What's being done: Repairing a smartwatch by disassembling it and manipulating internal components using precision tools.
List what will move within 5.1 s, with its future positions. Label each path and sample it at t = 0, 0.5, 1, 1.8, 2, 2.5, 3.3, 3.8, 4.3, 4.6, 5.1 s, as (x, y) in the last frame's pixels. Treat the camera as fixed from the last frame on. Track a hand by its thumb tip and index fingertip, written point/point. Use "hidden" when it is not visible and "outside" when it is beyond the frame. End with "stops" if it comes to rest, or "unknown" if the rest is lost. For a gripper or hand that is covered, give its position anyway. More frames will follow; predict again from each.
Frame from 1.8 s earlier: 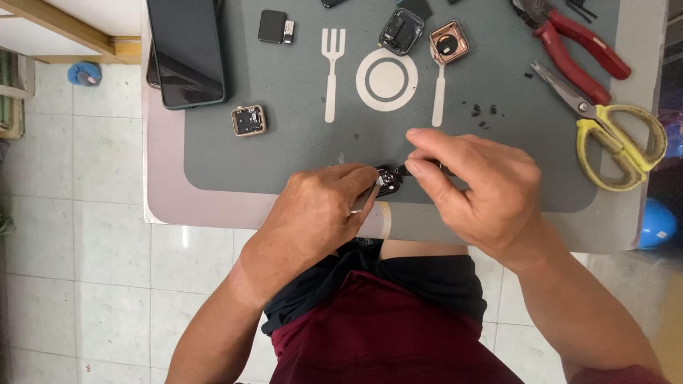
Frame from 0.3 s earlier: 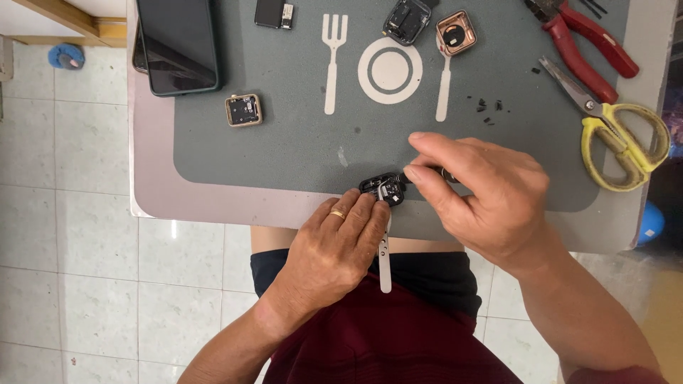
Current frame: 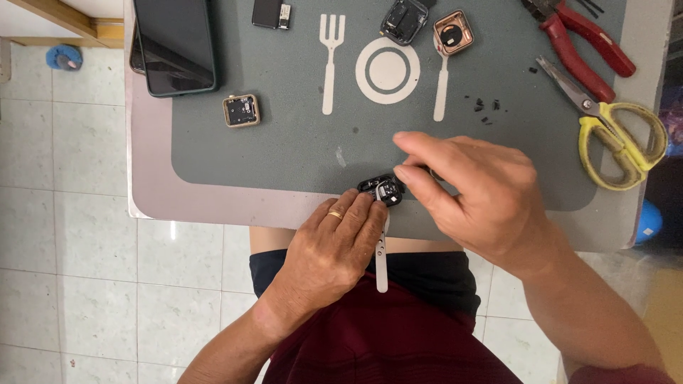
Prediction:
opened black smartwatch body: (383, 190) (385, 192) (383, 192) (397, 185) (401, 185) (404, 187) (404, 187) (404, 187) (404, 187) (404, 187) (410, 193)
black precision screwdriver: (427, 175) hidden hidden (420, 180) (431, 185) (466, 197) (459, 210) (457, 206) (446, 200) (445, 194) (447, 194)
curved metal tweezers: (381, 243) (356, 204) (355, 159) (410, 221) (352, 233) (352, 219) (377, 203) (369, 186) (321, 146) stops
left hand: (373, 221)/(381, 205) (376, 199)/(372, 181) (368, 161)/(380, 153) (425, 232)/(435, 245) (356, 225)/(388, 215) (369, 221)/(366, 199) (390, 195)/(378, 198) (386, 189)/(383, 186) (331, 139)/(310, 160) (416, 219)/(385, 159) (422, 214)/(390, 180)
right hand: (405, 159)/(405, 141) (395, 152)/(376, 126) (403, 159)/(391, 135) (403, 180)/(386, 153) (412, 182)/(395, 158) (469, 189)/(499, 156) (464, 198)/(485, 181) (447, 189)/(457, 174) (433, 184)/(436, 165) (433, 180)/(430, 158) (443, 178)/(448, 150)

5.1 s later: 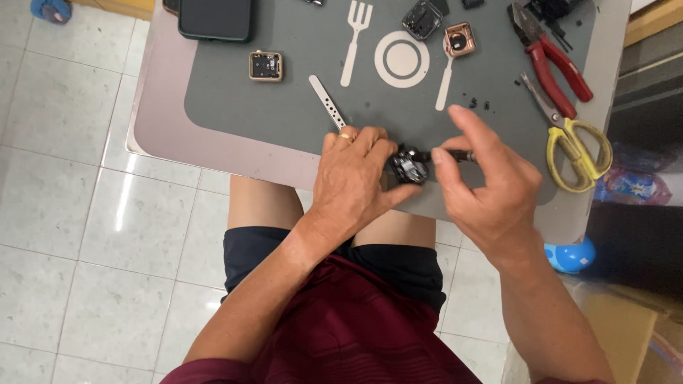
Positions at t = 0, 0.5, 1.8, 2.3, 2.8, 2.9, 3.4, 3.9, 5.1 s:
black precision screwdriver: (448, 156) (472, 169) (461, 166) (443, 181) (436, 183) (429, 183) (439, 184) (437, 182) hidden
left hand: (414, 189)/(392, 151) (406, 176)/(441, 131) (404, 177)/(407, 138) (402, 183)/(407, 142) (403, 184)/(403, 142) (404, 183)/(398, 142) (403, 179)/(394, 144) stops
right hand: (445, 144)/(457, 112) (477, 157)/(498, 125) (458, 159)/(479, 134) (433, 171)/(451, 153) (425, 175)/(445, 156) (422, 179)/(432, 162) (427, 180)/(437, 157) (425, 178)/(436, 155) (429, 185)/(409, 170)

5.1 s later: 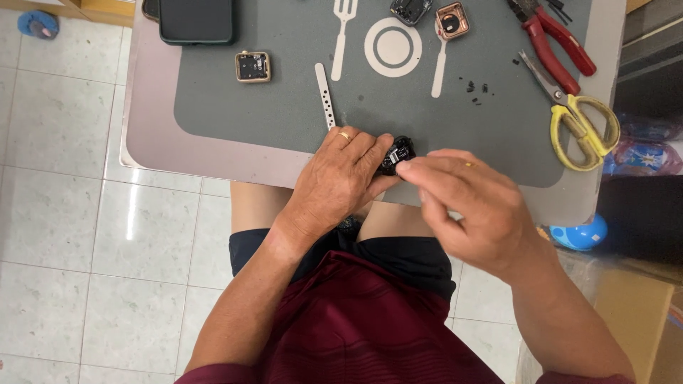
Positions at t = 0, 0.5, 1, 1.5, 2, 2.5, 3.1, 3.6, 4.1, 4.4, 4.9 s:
opened black smartwatch body: (397, 155) (395, 154) (395, 152) (396, 151) (388, 140) (388, 140) (402, 128) (418, 122) (395, 116) (406, 136) (407, 135)
black precision screwdriver: hidden (422, 175) (435, 167) (442, 157) (495, 197) (430, 207) (441, 182) (434, 201) (486, 190) (536, 157) (531, 151)
left hand: (404, 170)/(389, 136) (401, 170)/(388, 136) (400, 168)/(386, 134) (399, 168)/(386, 134) (391, 160)/(377, 121) (391, 163)/(382, 118) (391, 150)/(388, 93) (409, 133)/(406, 115) (382, 99)/(392, 96) (404, 133)/(406, 113) (407, 136)/(412, 115)
right hand: (429, 178)/(406, 166) (431, 169)/(413, 153) (417, 164)/(418, 136) (429, 147)/(435, 111) (520, 155)/(527, 132) (394, 148)/(392, 167) (416, 132)/(408, 133) (426, 136)/(411, 133) (483, 152)/(490, 117) (521, 133)/(539, 103) (511, 146)/(528, 101)

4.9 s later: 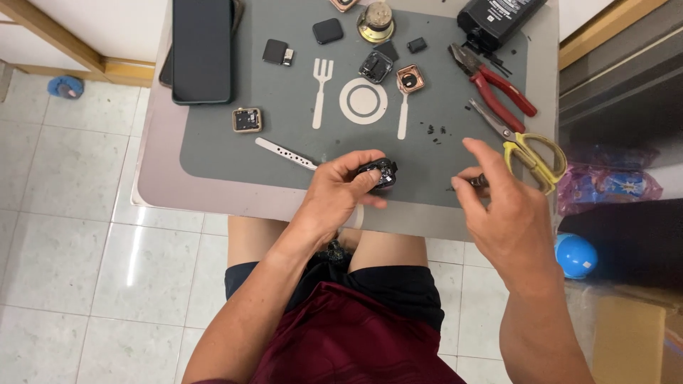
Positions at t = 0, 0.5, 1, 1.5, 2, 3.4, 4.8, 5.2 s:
black precision screwdriver: (476, 182) (434, 192) (423, 187) (420, 185) (415, 183) (411, 188) (417, 183) (418, 187)
left hand: (377, 174)/(381, 156) (382, 175)/(383, 167) (380, 175)/(383, 164) (379, 176)/(384, 165) (380, 175)/(385, 166) (378, 179)/(383, 173) (379, 175)/(377, 176) (381, 177)/(378, 177)
right hand: (460, 179)/(467, 142) (432, 191)/(454, 168) (419, 184)/(440, 160) (414, 183)/(433, 159) (401, 178)/(414, 146) (396, 190)/(405, 160) (410, 177)/(419, 157) (420, 188)/(421, 162)

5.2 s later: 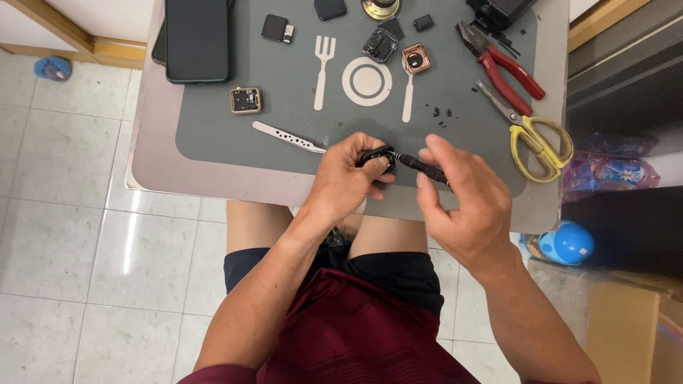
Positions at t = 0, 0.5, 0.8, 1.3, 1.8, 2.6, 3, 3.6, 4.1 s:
opened black smartwatch body: (377, 160) (376, 161) (374, 159) (374, 158) (374, 156) (262, 154) (261, 153) (329, 153) (329, 153)
black precision screwdriver: (427, 170) (430, 168) (428, 166) (430, 166) (430, 167) (419, 126) (425, 129) stops
curved metal tweezers: (290, 138) (290, 138) (290, 138) (290, 138) (290, 138) (290, 138) (283, 125) (408, 155) (403, 154)
left hand: (386, 160)/(384, 160) (385, 160)/(383, 161) (385, 158)/(382, 158) (385, 156)/(383, 157) (384, 155)/(383, 156) (266, 152)/(268, 145) (264, 152)/(265, 143) (334, 152)/(339, 143) (335, 152)/(340, 144)
right hand: (429, 171)/(433, 143) (431, 164)/(442, 140) (431, 168)/(444, 136) (429, 162)/(445, 135) (429, 168)/(436, 144) (404, 135)/(402, 128) (304, 138)/(312, 141) (395, 152)/(402, 158) (392, 156)/(383, 149)

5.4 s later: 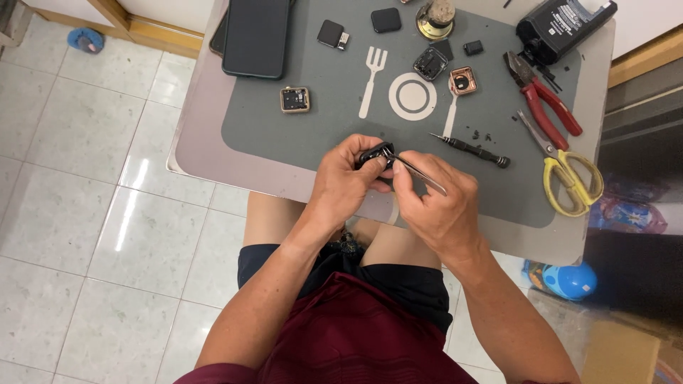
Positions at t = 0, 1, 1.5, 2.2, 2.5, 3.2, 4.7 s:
opened black smartwatch body: (376, 158) (377, 158) (372, 151) (333, 130) stops
curved metal tweezers: (417, 173) (413, 176) (513, 185) (469, 227) (456, 227) (457, 226) hidden
left hand: (384, 160)/(387, 148) (384, 159)/(388, 149) (378, 153)/(380, 146) (344, 131)/(339, 114) stops
right hand: (400, 161)/(397, 160) (401, 165)/(398, 164) (494, 174)/(492, 167) (449, 219)/(450, 214) (438, 218)/(440, 215) (441, 216)/(437, 216) (454, 89)/(450, 80)

